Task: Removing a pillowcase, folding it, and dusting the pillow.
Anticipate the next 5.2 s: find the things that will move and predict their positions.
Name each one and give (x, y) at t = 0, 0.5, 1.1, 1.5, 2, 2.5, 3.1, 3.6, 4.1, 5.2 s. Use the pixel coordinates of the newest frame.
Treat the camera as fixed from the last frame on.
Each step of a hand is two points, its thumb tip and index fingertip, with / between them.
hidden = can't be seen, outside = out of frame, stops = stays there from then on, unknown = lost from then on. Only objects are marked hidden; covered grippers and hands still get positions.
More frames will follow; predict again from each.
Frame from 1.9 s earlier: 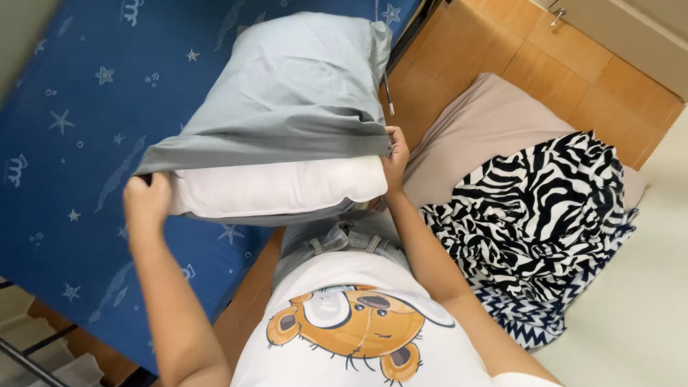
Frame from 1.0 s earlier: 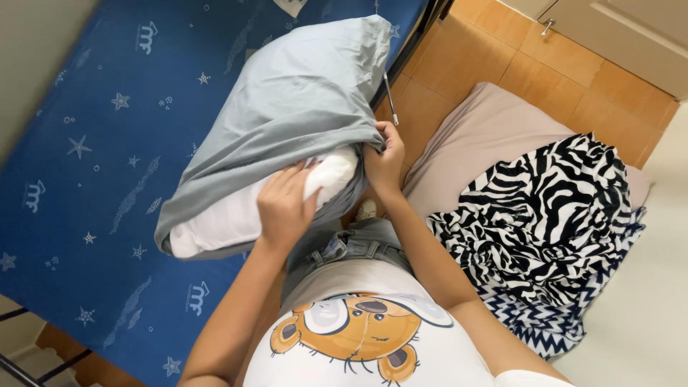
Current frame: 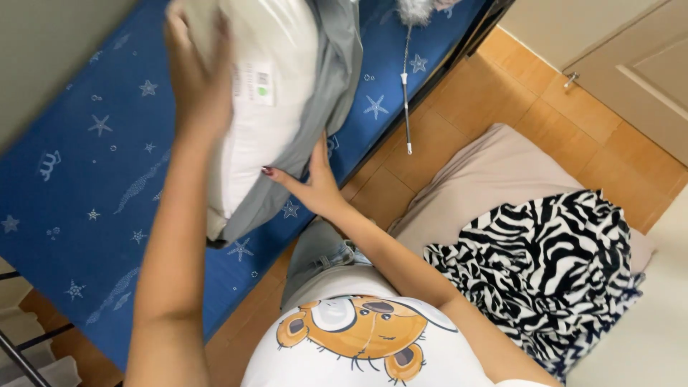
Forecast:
white pillow: (263, 91) (286, 97) (211, 112) (193, 124) (200, 120) (244, 140) (257, 217) (215, 239) (301, 230) (314, 217)
gray pillowcase: (325, 97) (342, 111) (294, 112) (296, 128) (301, 124) (354, 123) (312, 155) (300, 170) (380, 145) (381, 144)
left hand: (231, 37)/outside (284, 191)/(242, 205) (267, 151)/(290, 166) (226, 158)/(254, 178) (227, 147)/(255, 175) (223, 169)/(245, 193) (156, 151)/(127, 166) (160, 154)/(154, 187) (308, 199)/(268, 237) (314, 225)/(272, 262)
right hand: (271, 174)/(311, 116) (306, 165)/(332, 119) (293, 183)/(315, 115) (272, 201)/(295, 186) (320, 184)/(319, 174) (394, 156)/(388, 156) (344, 198)/(345, 191) (314, 251)/(323, 242) (331, 140)/(328, 123) (381, 35)/(396, 62)

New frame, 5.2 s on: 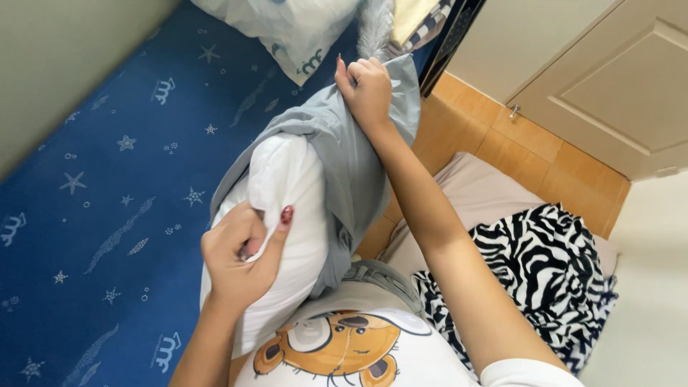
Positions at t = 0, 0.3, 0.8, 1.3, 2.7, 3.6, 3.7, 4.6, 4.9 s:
white pillow: (288, 210) (272, 214) (272, 229) (255, 229) (256, 213) (258, 229) (261, 229) (269, 216) (284, 204)
gray pillowcase: (349, 156) (343, 143) (347, 157) (338, 169) (331, 179) (335, 174) (336, 174) (339, 159) (343, 148)
left hand: (289, 217)/(253, 253) (231, 236)/(202, 279) (234, 219)/(221, 247) (244, 200)/(204, 198) (235, 233)/(207, 246) (262, 278)/(261, 277) (271, 275)/(267, 274) (251, 243)/(253, 242) (240, 244)/(241, 247)
right hand: (337, 64)/(353, 85) (343, 53)/(357, 69) (244, 144)/(248, 145) (267, 163)/(278, 170) (321, 219)/(328, 210) (307, 214)/(307, 223) (319, 218)/(315, 226) (337, 203)/(338, 203) (350, 173)/(361, 183)

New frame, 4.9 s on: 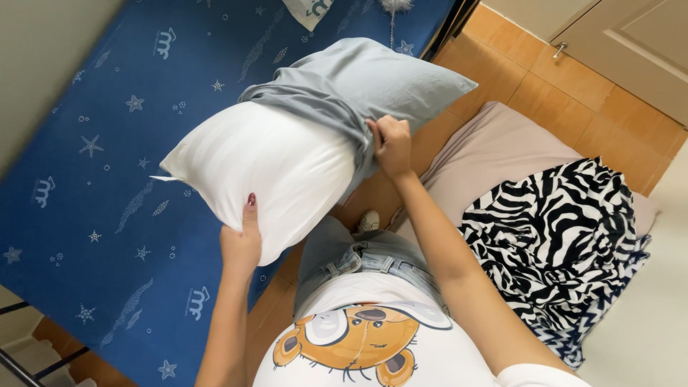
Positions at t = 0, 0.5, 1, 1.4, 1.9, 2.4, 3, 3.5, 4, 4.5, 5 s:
white pillow: (296, 156) (297, 183) (299, 204) (299, 203) (303, 201) (280, 178) (259, 221) (275, 237) (282, 229) (282, 224) (283, 215)
gray pillowcase: (360, 91) (352, 116) (352, 134) (355, 132) (355, 134) (340, 91) (341, 112) (348, 117) (350, 121) (345, 117) (355, 105)
left hand: (252, 199)/(253, 201) (236, 246)/(241, 267) (238, 195)/(227, 191) (249, 166)/(229, 159) (241, 169)/(240, 179) (253, 160)/(247, 150) (273, 246)/(271, 236) (271, 220)/(252, 206) (280, 202)/(245, 183) (264, 204)/(253, 197) (277, 208)/(258, 186)
right hand: (367, 121)/(380, 133) (367, 150)/(380, 159) (365, 183)/(372, 187) (375, 193)/(381, 198) (375, 188)/(393, 194) (380, 159)/(366, 169) (293, 134)/(290, 119) (295, 149)/(293, 136) (321, 112)/(322, 113) (365, 69)/(372, 72) (287, 144)/(289, 145)

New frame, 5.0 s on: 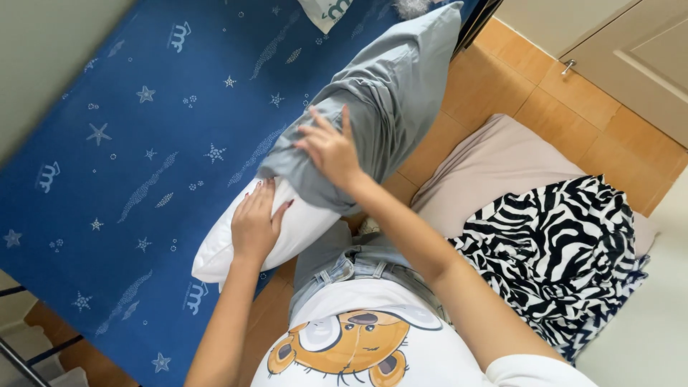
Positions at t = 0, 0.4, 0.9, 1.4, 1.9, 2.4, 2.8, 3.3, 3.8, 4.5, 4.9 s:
white pillow: (292, 213) (303, 182) (271, 162) (267, 161) (272, 171) (273, 193) (272, 186) (279, 211) (297, 183) (275, 174) (279, 173)
gray pillowcase: (371, 108) (385, 101) (344, 95) (335, 101) (344, 115) (374, 148) (383, 156) (372, 131) (375, 122) (346, 108) (347, 106)
left hand: (287, 205)/(270, 182) (281, 200)/(272, 182) (246, 189)/(201, 167) (243, 187)/(198, 166) (283, 213)/(242, 189) (310, 247)/(266, 213) (282, 217)/(272, 193) (279, 205)/(269, 194) (261, 213)/(254, 202) (262, 192)/(224, 171) (266, 193)/(231, 172)
right hand: (301, 142)/(303, 144) (342, 107)/(345, 105) (347, 183)/(365, 173) (338, 187)/(341, 179) (335, 174)/(336, 175) (311, 164)/(322, 167) (322, 162)/(324, 141) (337, 154)/(333, 152) (373, 95)/(378, 95) (349, 173)/(374, 145) (365, 158)/(368, 153)

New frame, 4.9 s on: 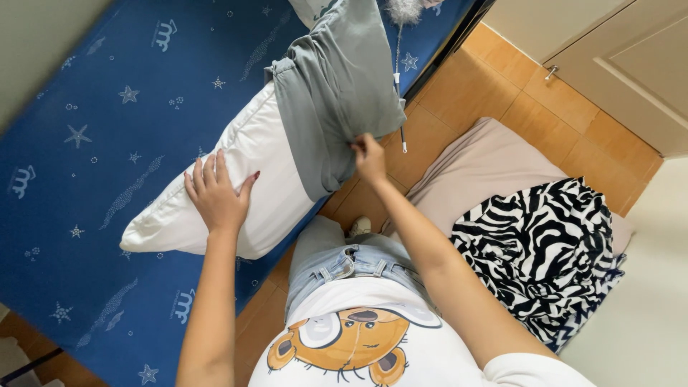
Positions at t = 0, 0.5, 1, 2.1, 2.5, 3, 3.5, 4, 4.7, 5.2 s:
white pillow: (269, 156) (263, 152) (256, 187) (215, 196) (204, 194) (211, 189) (219, 176) (235, 186) (190, 149) (275, 140)
gray pillowcase: (339, 91) (335, 95) (331, 138) (306, 151) (309, 178) (351, 156) (349, 137) (364, 141) (457, 133) (479, 161)
left hand: (255, 176)/(220, 154) (214, 167)/(213, 168) (220, 162)/(222, 160) (283, 240)/(232, 212) (233, 229)/(215, 196) (190, 217)/(174, 186) (231, 202)/(196, 159) (275, 219)/(267, 176) (130, 186)/(119, 167) (339, 177)/(333, 155)
right hand: (356, 144)/(359, 139) (375, 131)/(377, 127) (355, 163)/(357, 151) (323, 185)/(328, 181) (365, 164)/(369, 162) (459, 105)/(468, 115) (323, 172)/(333, 136) (371, 167)/(367, 164) (558, 128)/(541, 124) (558, 153)/(546, 148)

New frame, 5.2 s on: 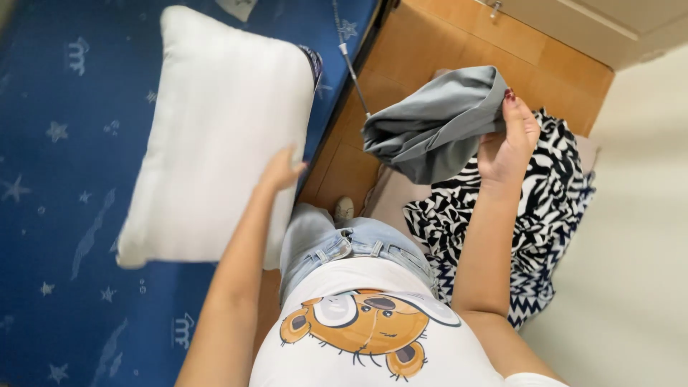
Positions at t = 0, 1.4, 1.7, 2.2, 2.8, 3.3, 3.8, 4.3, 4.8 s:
white pillow: (220, 145) (233, 127) stops
gray pillowcase: (435, 124) (430, 149) (432, 148) (425, 158) (416, 185) (570, 114) (418, 193) (479, 143) (483, 164)
left hand: (304, 164)/(293, 142) (330, 114)/(313, 99) (344, 99)/(336, 103) (325, 105)/(336, 104) (333, 136)/(322, 146) (404, 13)/outside (347, 124)/(364, 113) (346, 152)/(378, 140) (390, 74)/(428, 40)
right hand: (515, 98)/(501, 95) (539, 183)/(539, 184) (540, 194)/(538, 184) (523, 197)/(520, 190) (520, 229)/(511, 211) (653, 195)/(670, 179) (518, 240)/(513, 229) (487, 269)/(490, 262) (593, 230)/(614, 209)

